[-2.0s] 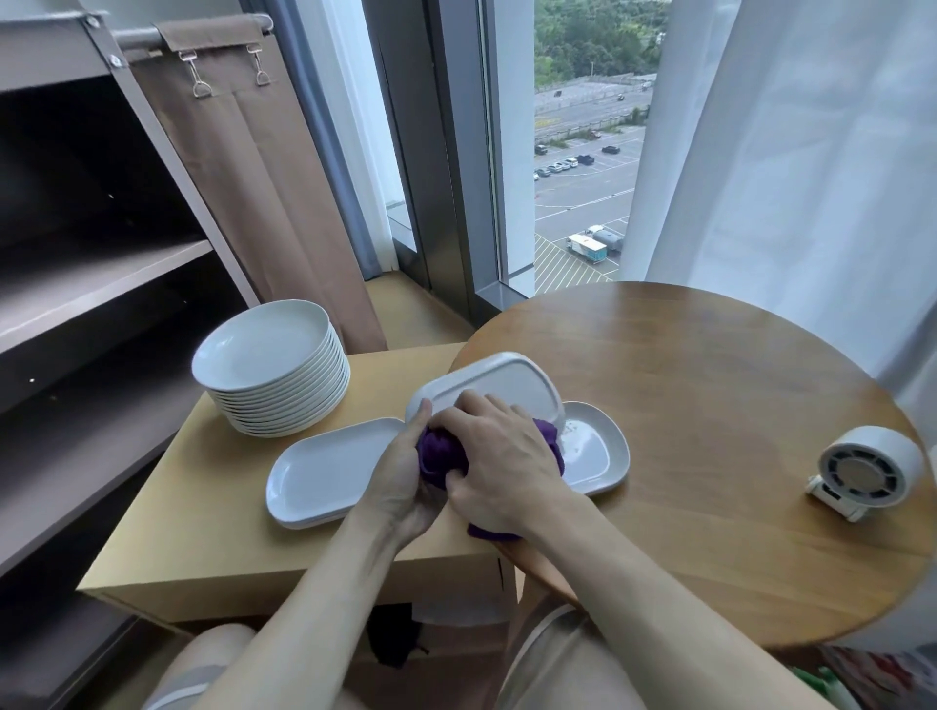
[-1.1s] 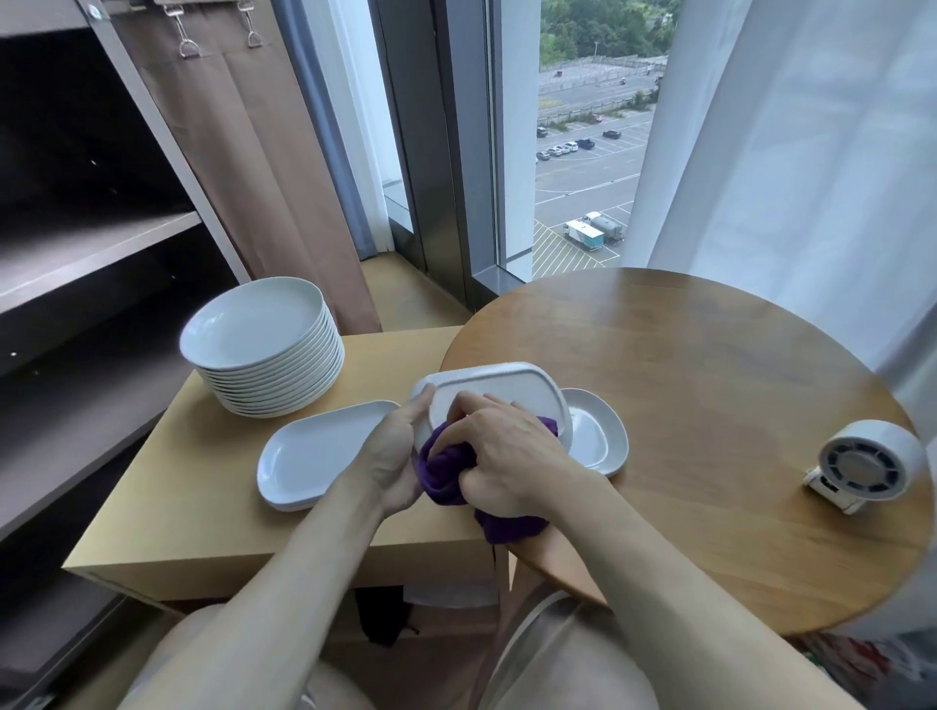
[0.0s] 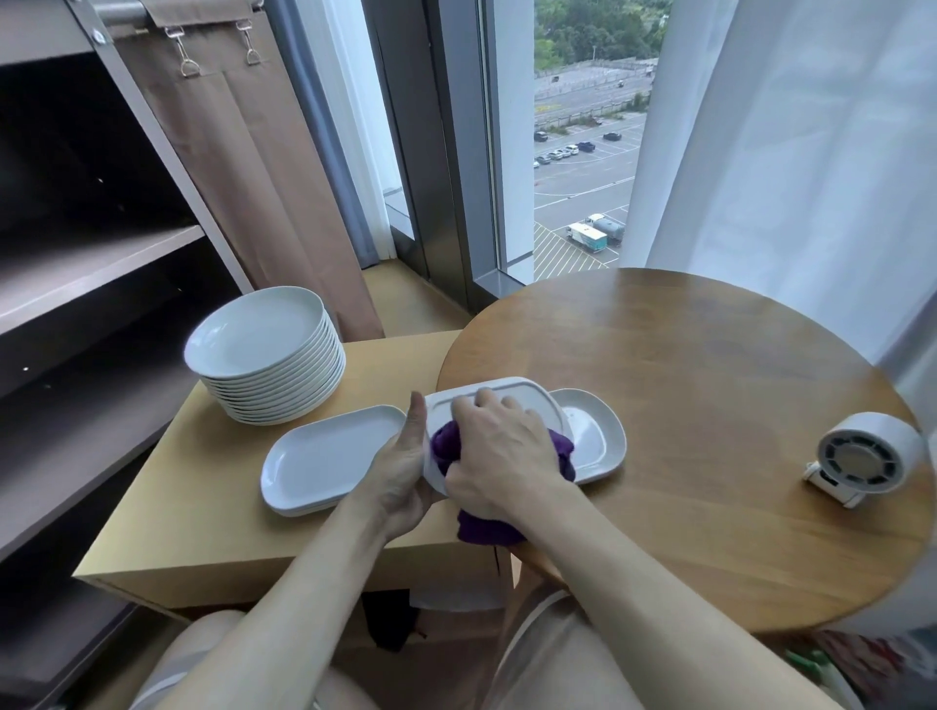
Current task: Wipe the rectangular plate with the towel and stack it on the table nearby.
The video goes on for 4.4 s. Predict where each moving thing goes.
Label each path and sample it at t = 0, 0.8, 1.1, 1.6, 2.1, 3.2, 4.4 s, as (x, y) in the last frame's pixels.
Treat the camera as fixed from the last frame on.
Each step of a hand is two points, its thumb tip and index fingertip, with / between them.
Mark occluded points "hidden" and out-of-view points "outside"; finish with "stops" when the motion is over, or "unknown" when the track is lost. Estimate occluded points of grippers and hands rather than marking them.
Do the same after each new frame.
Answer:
purple towel: (476, 490) (533, 461) (506, 463) (535, 462) (536, 466) (483, 491) (529, 477)
white rectangular plate: (495, 432) (501, 427) (502, 430) (495, 427) (420, 403) (347, 462) (336, 452)
left hand: (420, 387)/(470, 414) (494, 442)/(484, 414) (480, 447)/(486, 418) (479, 453)/(474, 418) (397, 434)/(398, 393) (303, 510)/(352, 470) (341, 501)/(346, 455)
right hand: (452, 459)/(464, 430) (542, 407)/(527, 361) (494, 421)/(455, 374) (541, 406)/(526, 363) (540, 414)/(526, 396) (475, 462)/(443, 428) (524, 422)/(502, 402)

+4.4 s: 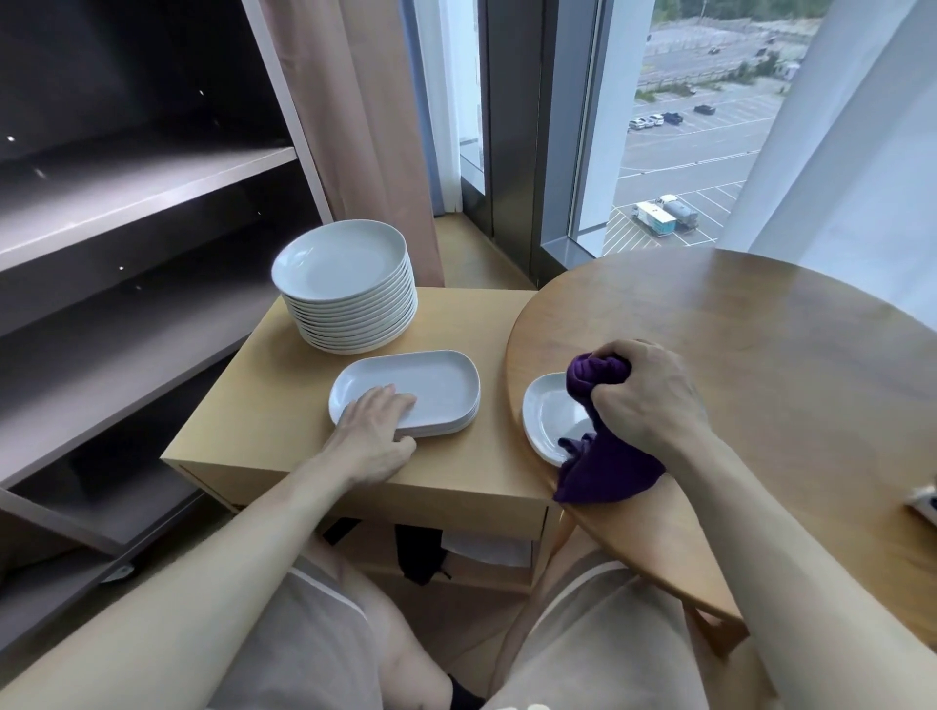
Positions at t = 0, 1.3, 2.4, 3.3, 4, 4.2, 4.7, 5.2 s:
purple towel: (603, 447) (580, 465) (648, 466) (653, 478) (604, 476) (611, 482) (688, 478) (639, 465)
left hand: (404, 437)/(411, 395) (569, 485)/(538, 374) (579, 477)/(535, 375) (589, 471)/(548, 375) (584, 477)/(540, 372) (587, 479)/(543, 375) stops
right hand: (607, 392)/(586, 367) (567, 435)/(525, 412) (600, 402)/(598, 386) (637, 419)/(624, 414) (551, 415)/(537, 410) (577, 434)/(545, 425) (668, 417)/(634, 422) (591, 398)/(574, 391)

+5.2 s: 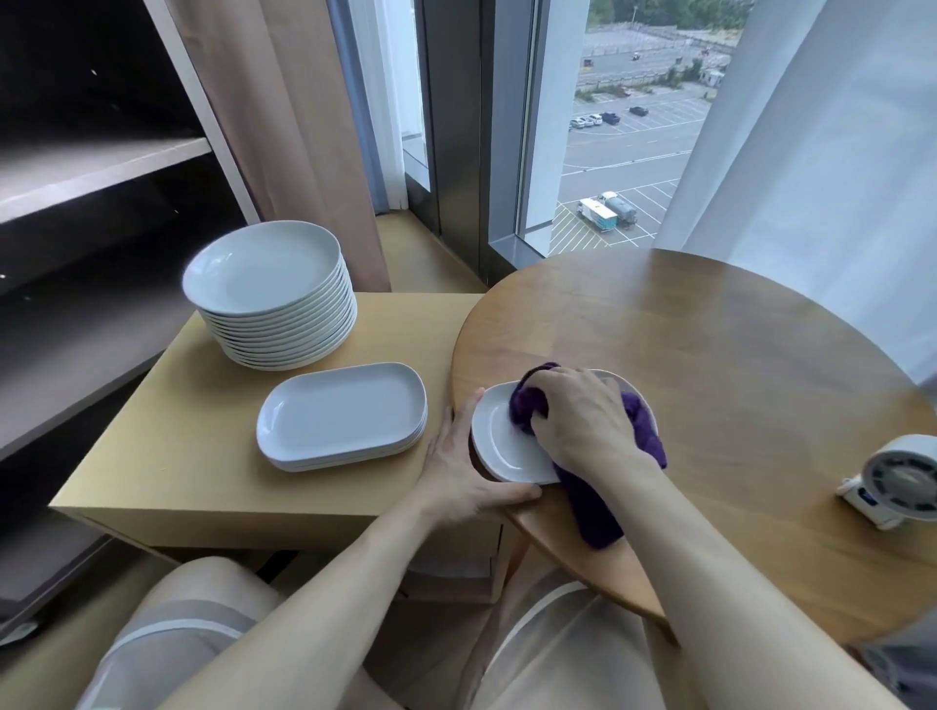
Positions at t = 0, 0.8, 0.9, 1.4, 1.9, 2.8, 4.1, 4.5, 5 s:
purple towel: (593, 476) (622, 480) (611, 470) (578, 478) (581, 492) (585, 479) (597, 363) (618, 404) (603, 447)
white rectangular plate: (562, 426) (562, 426) (562, 426) (562, 426) (562, 426) (562, 426) (551, 390) (543, 419) (534, 423)
left hand: (541, 494)/(496, 385) (542, 493)/(491, 382) (540, 494)/(491, 381) (547, 494)/(497, 384) (552, 490)/(486, 388) (530, 486)/(506, 406) (490, 359)/(502, 392) (474, 381)/(494, 409) (481, 428)/(479, 397)
right hand: (543, 408)/(525, 401) (615, 416)/(586, 411) (615, 401)/(594, 391) (506, 439)/(503, 418) (555, 449)/(549, 414) (557, 413)/(561, 403) (601, 318)/(614, 273) (623, 346)/(624, 320) (588, 402)/(582, 386)

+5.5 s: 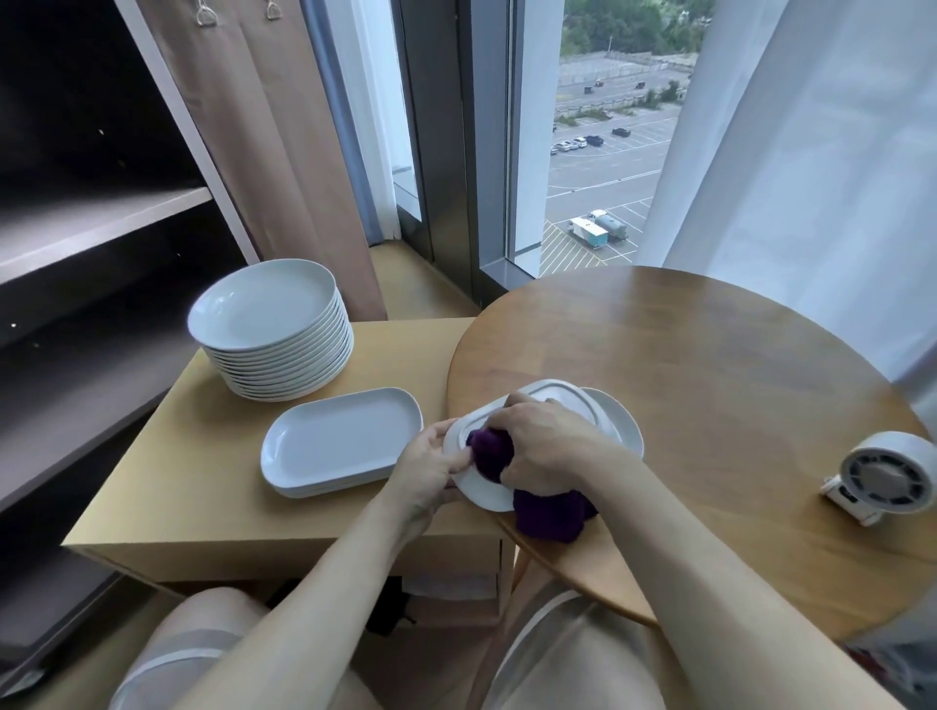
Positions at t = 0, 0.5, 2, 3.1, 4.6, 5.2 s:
purple towel: (539, 498) (617, 478) (603, 494) (504, 520) (565, 496) (507, 504)
white rectangular plate: (530, 444) (529, 440) (532, 451) (537, 448) (528, 452) (364, 402)
left hand: (478, 446)/(474, 424) (474, 451)/(475, 422) (479, 466)/(476, 439) (446, 428)/(495, 440) (479, 453)/(483, 435) (321, 442)/(304, 408)
right hand: (501, 463)/(491, 445) (589, 410)/(580, 396) (582, 432)/(599, 432) (470, 449)/(470, 438) (543, 435)/(549, 425) (481, 448)/(469, 416)

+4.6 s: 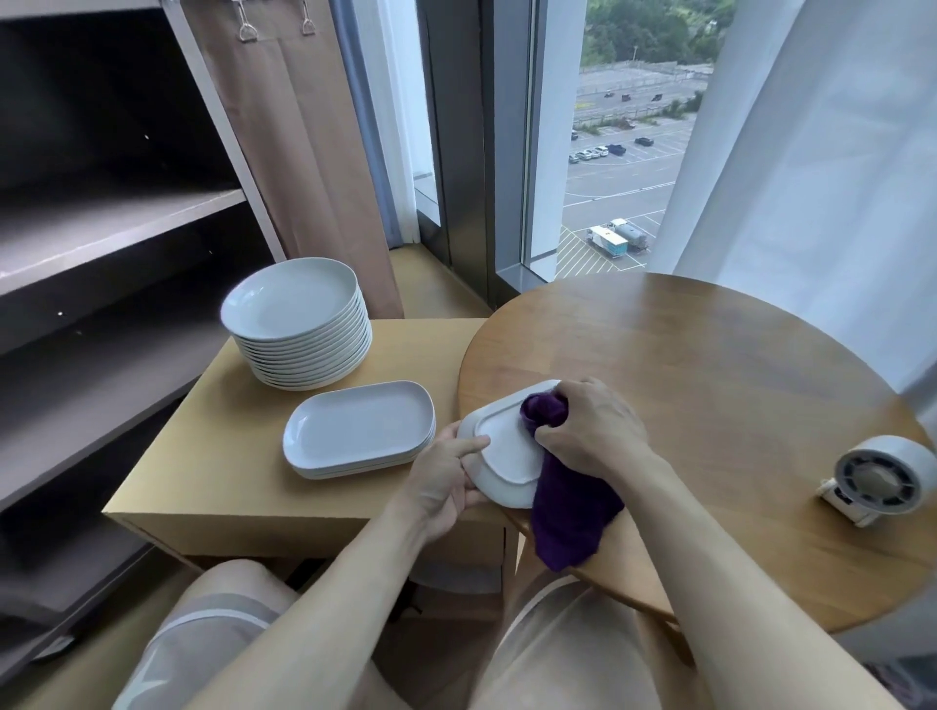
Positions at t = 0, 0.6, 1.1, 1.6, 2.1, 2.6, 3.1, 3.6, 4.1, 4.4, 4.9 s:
purple towel: (568, 486) (512, 488) (513, 492) (519, 493) (579, 462) (568, 479) (527, 491) (530, 503) (538, 504) (554, 478) (599, 485)
white rectangular plate: (534, 442) (384, 388) (370, 419) (369, 425) (367, 419) stops
white rectangular plate: (551, 443) (551, 443) (551, 443) (551, 443) (551, 443) (551, 443) (547, 435) (531, 424) (536, 428) (538, 436) (546, 442)
left hand: (488, 442)/(493, 426) (342, 424)/(328, 393) (300, 449)/(295, 444) (310, 488)/(350, 457) (348, 496)/(344, 422) (497, 473)/(466, 416) (504, 477)/(476, 420) (512, 479)/(466, 410) (511, 484)/(471, 414) (509, 488)/(471, 416) (504, 482)/(473, 421)
right hand: (549, 427)/(556, 418) (490, 435)/(479, 406) (491, 435)/(482, 410) (494, 436)/(488, 412) (576, 397)/(575, 387) (553, 429)/(564, 401) (506, 445)/(491, 409) (504, 474)/(454, 449) (506, 470)/(470, 437) (541, 428)/(519, 402) (587, 435)/(572, 424)

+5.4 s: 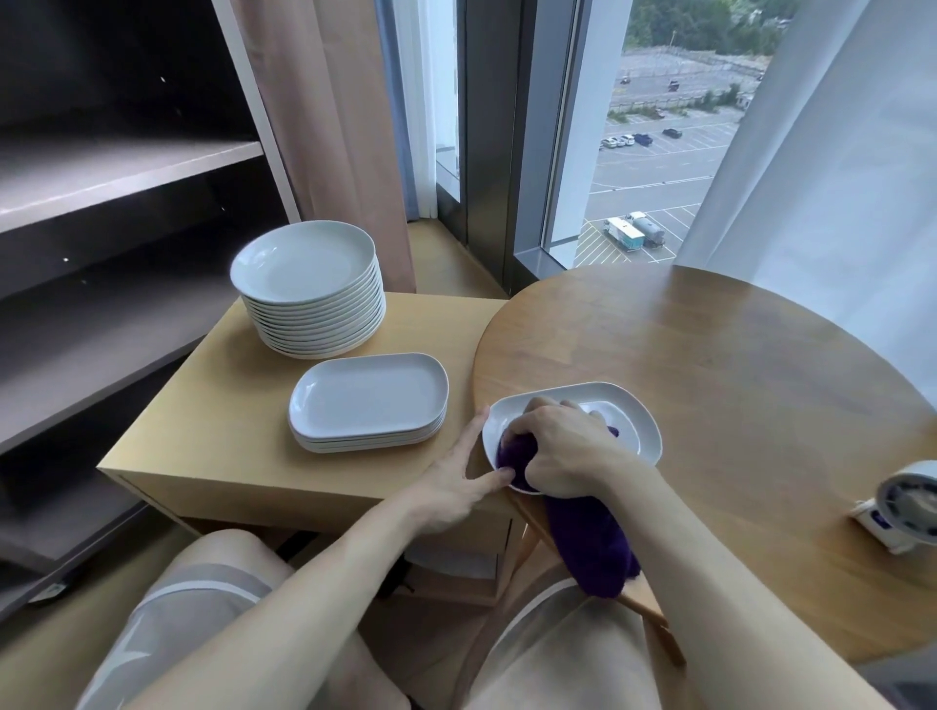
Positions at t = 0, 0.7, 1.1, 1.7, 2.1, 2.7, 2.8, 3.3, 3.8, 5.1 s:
purple towel: (580, 515) (564, 506) (606, 510) (621, 482) (599, 485) (598, 514) (610, 513) (606, 485) (562, 510) (582, 502)
left hand: (513, 469)/(488, 404) (509, 468)/(500, 407) (508, 463)/(493, 406) (500, 464)/(489, 406) (503, 464)/(492, 406) (497, 466)/(492, 403) (497, 466)/(492, 404) (496, 465)/(489, 404) (508, 467)/(497, 397) (530, 509)/(510, 414)
right hand: (529, 461)/(498, 451) (536, 456)/(493, 432) (581, 451)/(534, 462) (611, 423)/(602, 404) (565, 432)/(537, 411) (566, 458)/(546, 455) (583, 450)/(567, 455) (586, 420)/(577, 406) (533, 449)/(503, 441) (553, 441)/(550, 430)

